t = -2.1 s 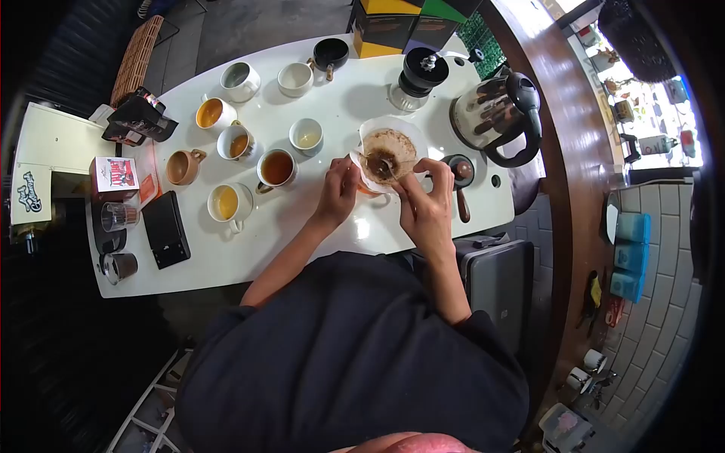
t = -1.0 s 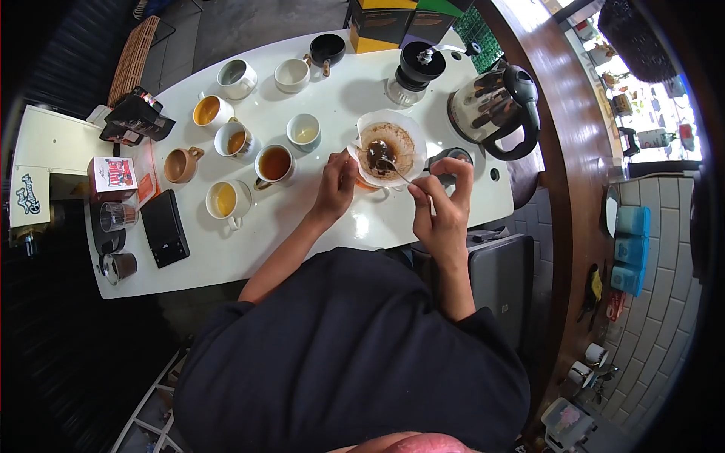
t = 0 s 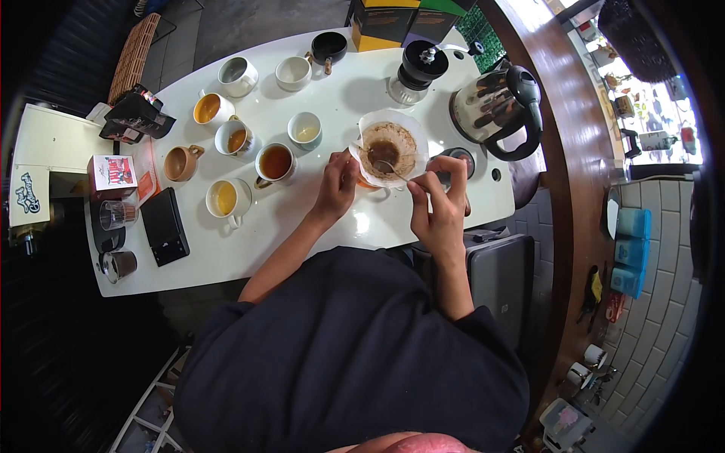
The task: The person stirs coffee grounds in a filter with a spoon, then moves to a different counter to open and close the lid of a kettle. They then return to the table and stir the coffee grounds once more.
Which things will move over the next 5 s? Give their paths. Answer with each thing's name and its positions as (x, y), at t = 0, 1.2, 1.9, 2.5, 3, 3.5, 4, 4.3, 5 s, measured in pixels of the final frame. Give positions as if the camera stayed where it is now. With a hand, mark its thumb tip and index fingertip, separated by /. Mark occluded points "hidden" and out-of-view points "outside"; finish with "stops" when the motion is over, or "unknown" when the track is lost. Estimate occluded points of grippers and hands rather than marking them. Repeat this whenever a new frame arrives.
right hand: (409, 186)/(414, 181) (406, 170)/(413, 164) (410, 171)/(416, 167) (394, 182)/(399, 176) (396, 187)/(402, 181) (414, 185)/(420, 181) (401, 181)/(406, 176) (395, 177)/(404, 171) (400, 177)/(408, 170)

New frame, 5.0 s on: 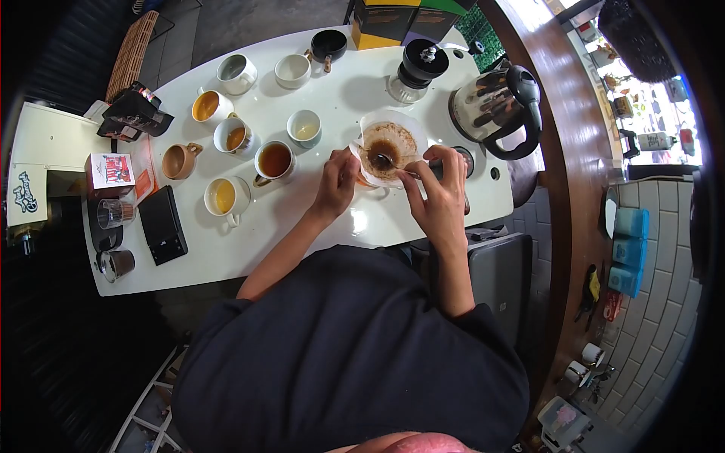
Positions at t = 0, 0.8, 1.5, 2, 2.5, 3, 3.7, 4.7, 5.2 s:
small metal spoon: (390, 163) (390, 160) (393, 158) (400, 152) (404, 151) (391, 160) (392, 162) (397, 157) (386, 165)
left hand: (354, 160)/(361, 155) (355, 157)/(355, 169) stops
right hand: (401, 176)/(409, 169) (405, 173)/(411, 165) (406, 171)/(414, 165) (414, 169)/(421, 168) (418, 170)/(424, 169) (397, 171)/(407, 168) (405, 185)/(411, 178) (403, 173)/(412, 168) (391, 180)/(400, 177)

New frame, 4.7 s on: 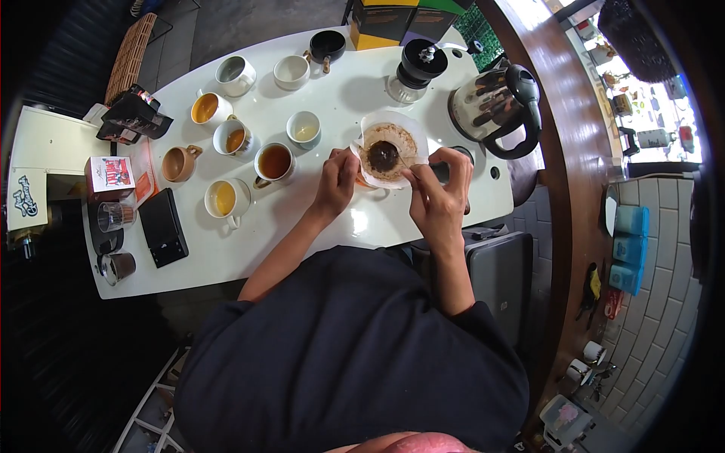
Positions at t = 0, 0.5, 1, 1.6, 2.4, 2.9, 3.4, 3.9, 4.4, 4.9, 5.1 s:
right hand: (403, 174)/(413, 168) (392, 181)/(400, 178) (403, 186)/(412, 182) (401, 174)/(408, 170) (399, 176)/(407, 173) (403, 185)/(411, 181) (402, 177)/(406, 171) (407, 170)/(415, 168) (396, 178)/(404, 174) (401, 186)/(408, 181) (408, 186)/(414, 182)

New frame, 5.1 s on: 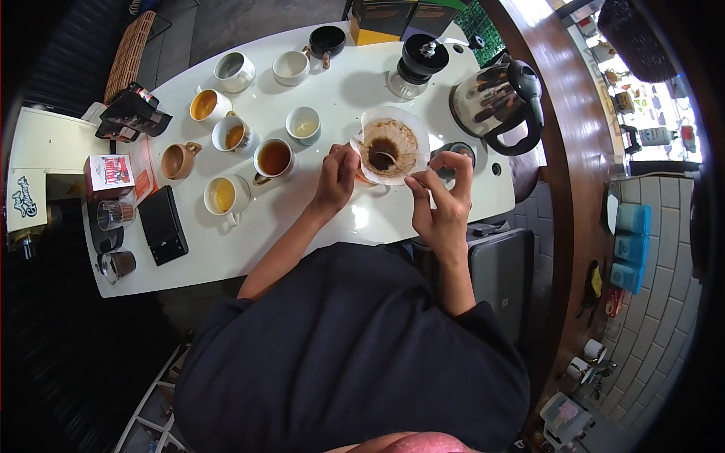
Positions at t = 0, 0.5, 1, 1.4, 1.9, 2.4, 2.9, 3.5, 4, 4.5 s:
right hand: (408, 182)/(414, 178) (402, 169)/(407, 164) (405, 165)/(414, 160) (392, 174)/(402, 171) (404, 181)/(410, 176) (399, 170)/(405, 166) (407, 166)/(416, 162) (395, 178)/(403, 174) (405, 185)/(411, 181) (399, 170)/(406, 167)

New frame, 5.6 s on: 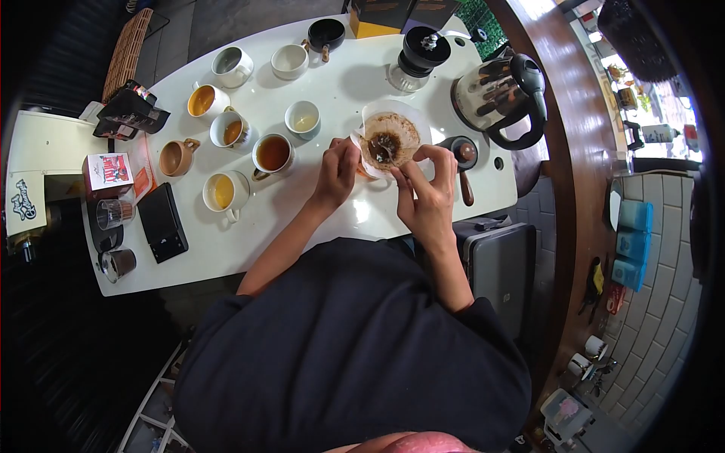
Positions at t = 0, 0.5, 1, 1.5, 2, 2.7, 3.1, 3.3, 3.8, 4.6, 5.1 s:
small metal spoon: (386, 157) (394, 157) (392, 153) (406, 142) (392, 153) (390, 158) (392, 152) (399, 148) (391, 152) (388, 158) (395, 151)
right hand: (394, 171)/(403, 169) (408, 178)/(413, 175) (401, 167)/(409, 164) (416, 161)/(424, 160) (401, 167)/(408, 165) (404, 173)/(410, 170) (402, 163)/(410, 158) (408, 162)/(418, 159) (403, 165)/(410, 162) (403, 176)/(408, 171) (405, 163)/(412, 159)

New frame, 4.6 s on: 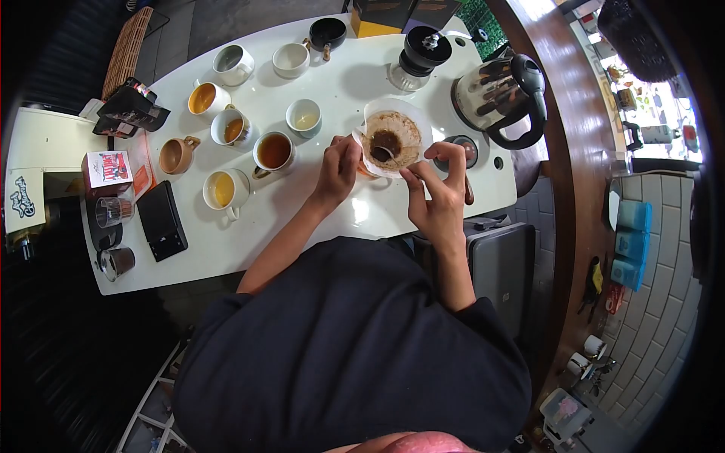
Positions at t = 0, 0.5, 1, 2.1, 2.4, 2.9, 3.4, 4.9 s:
small metal spoon: (390, 155) (397, 148) (401, 152) (397, 156) (399, 155) (405, 152) stops
right hand: (404, 173)/(410, 168) (407, 161)/(414, 156) (410, 163)/(415, 160) (409, 173)/(413, 166) (408, 166)/(415, 160) (415, 167)/(422, 164) (407, 169)/(415, 161) (416, 167)/(423, 161)

